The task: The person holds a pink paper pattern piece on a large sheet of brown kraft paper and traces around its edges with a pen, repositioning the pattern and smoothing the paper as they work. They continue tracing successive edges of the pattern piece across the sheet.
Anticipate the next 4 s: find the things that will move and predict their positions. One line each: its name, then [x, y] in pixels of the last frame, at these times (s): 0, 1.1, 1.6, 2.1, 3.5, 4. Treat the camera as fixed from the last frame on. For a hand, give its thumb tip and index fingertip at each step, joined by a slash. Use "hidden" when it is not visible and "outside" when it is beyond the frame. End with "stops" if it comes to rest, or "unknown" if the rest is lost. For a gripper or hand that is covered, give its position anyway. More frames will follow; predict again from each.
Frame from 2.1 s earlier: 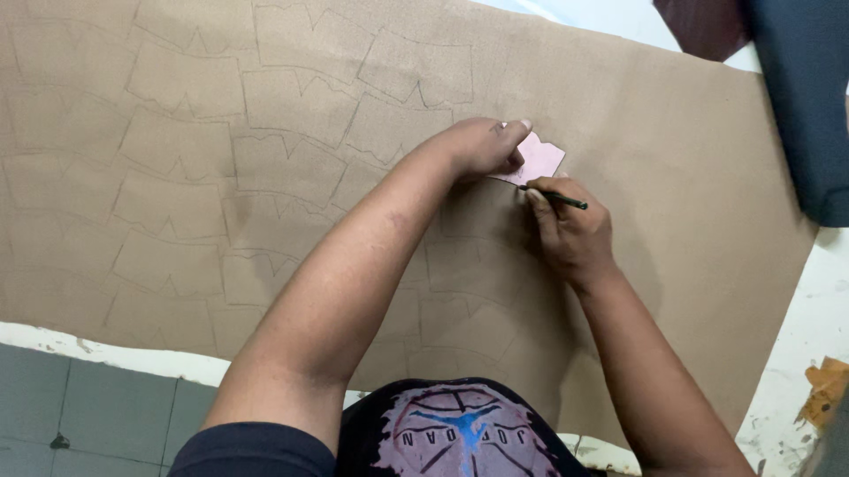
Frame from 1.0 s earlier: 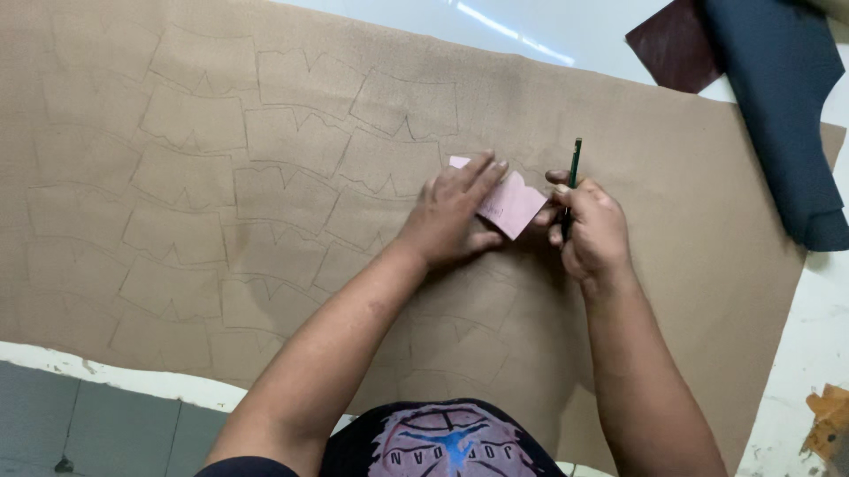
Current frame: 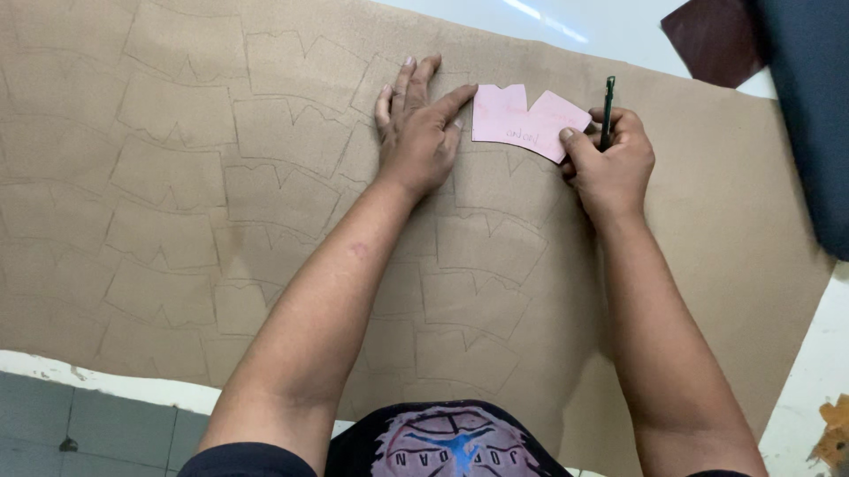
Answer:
pink paper pattern piece: [529, 125] [528, 126] [526, 125] [527, 120] [510, 116] [521, 118]
dark green pen: [606, 117] [599, 122] [599, 124] [585, 74] [535, 55] [576, 59]
left hand: [452, 126]/[473, 92] [469, 141]/[474, 91] [468, 136]/[475, 88] [538, 182]/[538, 137] [535, 179]/[538, 132] [547, 188]/[541, 133]
right hand: [569, 131]/[588, 117] [570, 132]/[584, 125] [570, 137]/[583, 129] [571, 90]/[568, 94] [506, 68]/[510, 70] [545, 66]/[545, 71]

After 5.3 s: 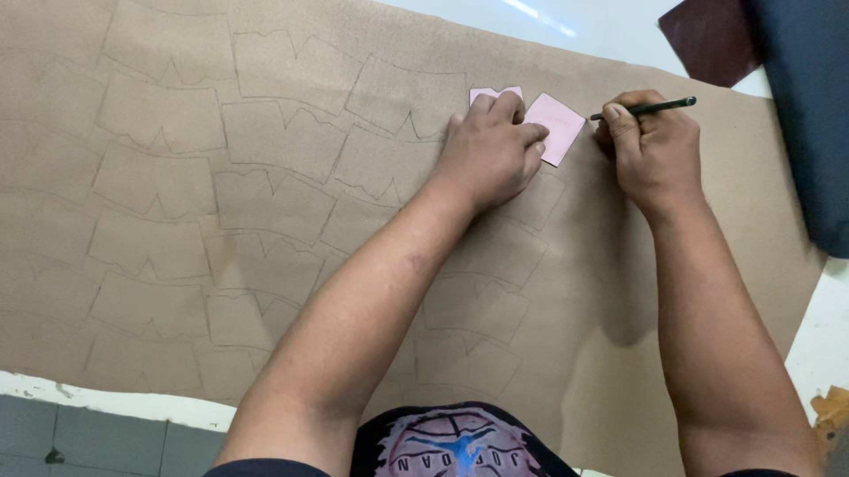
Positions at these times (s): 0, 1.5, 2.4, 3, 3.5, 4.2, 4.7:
pink paper pattern piece: [533, 119] [525, 127] [686, 286] [589, 291] [612, 306] stops
dark green pen: [646, 109] [587, 105] [732, 324] [631, 321] [641, 334] [645, 339] [644, 341]
left hand: [540, 149]/[541, 137] [489, 100]/[496, 77] [357, 325]/[337, 290] [373, 309]/[359, 271] [281, 309]/[270, 278] [283, 314]/[271, 282] [279, 316]/[269, 284]
right hand: [614, 104]/[610, 112] [574, 135]/[568, 120] [701, 316]/[708, 319] [605, 326]/[625, 325] [615, 341]/[647, 339] [622, 349]/[650, 342] [619, 351]/[649, 343]

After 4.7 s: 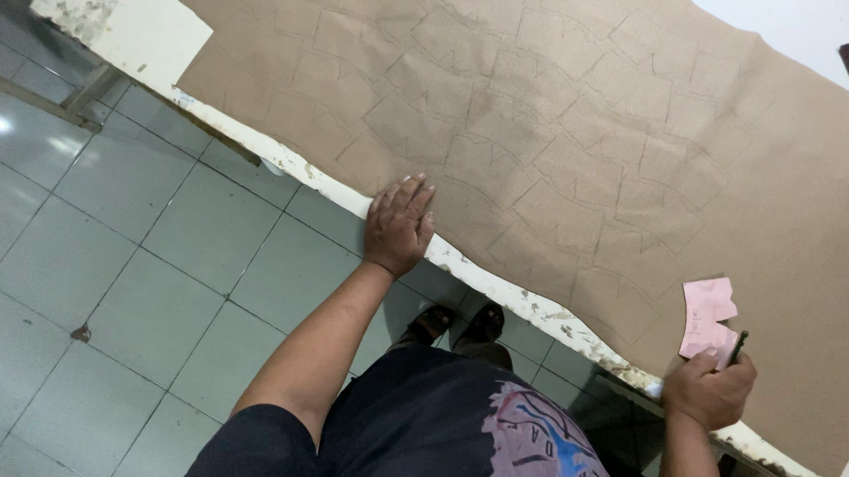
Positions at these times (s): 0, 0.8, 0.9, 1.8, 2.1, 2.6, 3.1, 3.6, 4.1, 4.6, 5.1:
pink paper pattern piece: [706, 319] [705, 320] [706, 320] [707, 322] [707, 323] [712, 325] [577, 225] [526, 228] [525, 229] [528, 226] [531, 221]
dark green pen: [735, 352] [734, 352] [735, 353] [735, 355] [736, 356] [742, 355] [622, 236] [569, 219] [569, 216] [573, 214] [578, 210]
left hand: [429, 217]/[430, 189] [427, 216]/[428, 189] [427, 216]/[428, 189] [428, 219]/[430, 193] [430, 221]/[431, 192] [418, 199]/[420, 173] [293, 100]/[274, 74] [335, 21]/outside outside outside/[364, 40] [361, 123]/[368, 161]
right hand: [708, 357]/[738, 358] [706, 356]/[736, 357] [706, 356]/[737, 357] [709, 361]/[739, 363] [709, 362]/[737, 363] [716, 358]/[744, 365] [613, 246]/[618, 238] [562, 227]/[571, 218] [560, 224]/[568, 220] [562, 221]/[573, 218] [565, 216]/[576, 212]

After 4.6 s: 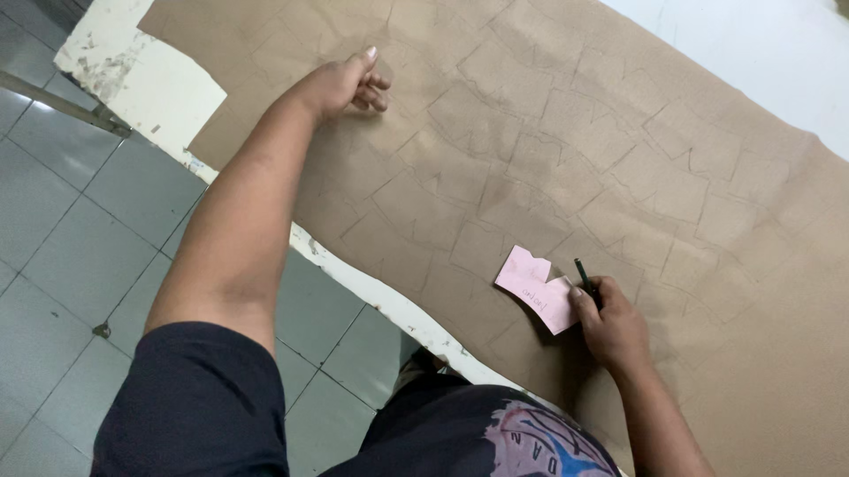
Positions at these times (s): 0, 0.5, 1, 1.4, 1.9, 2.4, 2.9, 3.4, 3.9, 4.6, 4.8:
pink paper pattern piece: [539, 289] [542, 283] [536, 284] [525, 291] [519, 296] [518, 293] [589, 332] [622, 348] [623, 385] [599, 391] [595, 393]
dark green pen: [588, 284] [593, 279] [585, 279] [576, 283] [571, 280] [572, 281] [653, 345] [688, 372] [664, 414] [638, 419] [633, 422]
left hand: [372, 51]/[385, 86] [373, 180]/[379, 212] [435, 182]/[429, 164] [475, 125]/[481, 97] [473, 106]/[468, 98] [523, 151]/[535, 153] [489, 226]/[497, 224] [495, 330]/[505, 320] [540, 305]/[559, 279] [584, 202]/[587, 185] [625, 192]/[631, 175]
right hand: [575, 291]/[587, 285] [579, 285]/[591, 279] [573, 286]/[584, 281] [563, 294]/[573, 289] [557, 294]/[559, 292] [557, 292]/[561, 290] [634, 346]/[646, 341] [670, 367]/[681, 365] [655, 413]/[670, 408] [631, 422]/[646, 417] [626, 427]/[642, 420]

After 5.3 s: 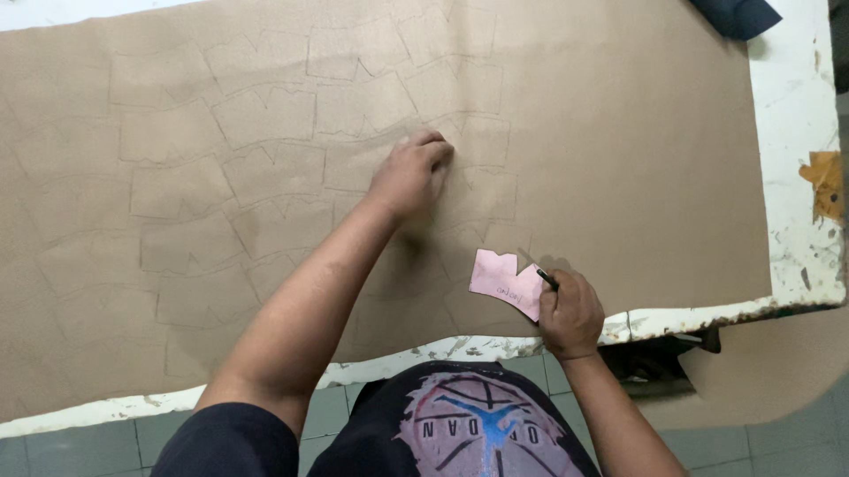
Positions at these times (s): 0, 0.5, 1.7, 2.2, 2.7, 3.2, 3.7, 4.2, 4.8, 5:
pink paper pattern piece: [509, 284] [569, 257] [567, 259] [563, 265] [556, 270] [552, 268] [553, 265] stops
dark green pen: [549, 280] [621, 264] [632, 261] [632, 269] [606, 255] [608, 245] [614, 241] [619, 237] [621, 242] [622, 242]
left hand: [443, 164]/[448, 153] [440, 183]/[453, 151] [439, 259]/[446, 221] [440, 259]/[447, 220] [439, 258]/[447, 219] [441, 254]/[449, 217] [422, 238]/[451, 216] [457, 218]/[451, 207] [513, 346]/[515, 327] [529, 358]/[532, 343]
right hand: [549, 286]/[553, 272] [607, 264]/[619, 256] [608, 268]/[607, 256] [602, 280]/[607, 263] [592, 273]/[598, 253] [589, 272]/[599, 255] [592, 269]/[602, 256] [596, 263]/[604, 252] [596, 268]/[607, 257] [596, 270]/[606, 259]

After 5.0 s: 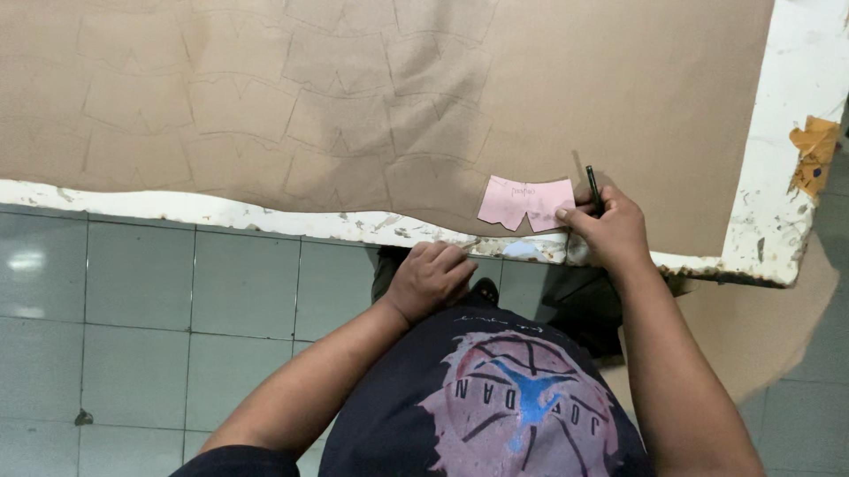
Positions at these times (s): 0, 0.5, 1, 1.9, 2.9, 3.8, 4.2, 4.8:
dark green pen: [596, 191] [582, 197] [578, 204] [575, 207] [571, 205] [572, 197] [583, 185] [493, 191]
left hand: [469, 280]/[475, 264] [476, 221]/[474, 206] [470, 222]/[469, 213] [465, 222]/[468, 216] [481, 231]/[482, 217] [517, 238]/[522, 228] [523, 246]/[520, 227] [521, 260]/[533, 240]
right hand: [562, 214]/[575, 207] [557, 215]/[575, 213] [558, 218]/[570, 220] [558, 216]/[565, 219] [556, 216]/[575, 214] [557, 212]/[569, 212] [566, 195]/[577, 197] [479, 198]/[485, 199]

